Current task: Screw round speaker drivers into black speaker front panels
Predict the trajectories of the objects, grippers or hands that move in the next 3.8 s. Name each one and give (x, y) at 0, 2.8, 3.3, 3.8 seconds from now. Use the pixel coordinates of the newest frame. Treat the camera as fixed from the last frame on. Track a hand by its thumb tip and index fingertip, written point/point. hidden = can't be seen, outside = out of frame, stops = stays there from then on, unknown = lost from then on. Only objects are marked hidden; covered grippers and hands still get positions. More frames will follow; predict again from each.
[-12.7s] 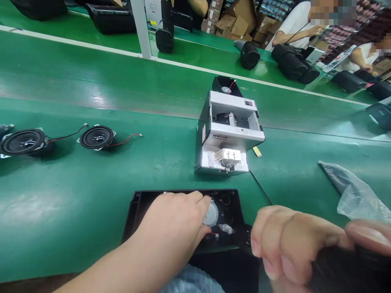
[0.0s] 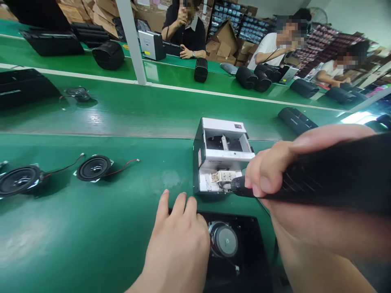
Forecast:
black electric screwdriver: hidden (269, 196) (294, 182) (323, 167)
left hand: (200, 228)/(196, 229) (184, 250)/(191, 240) (192, 233)/(192, 243) (199, 229)/(205, 239)

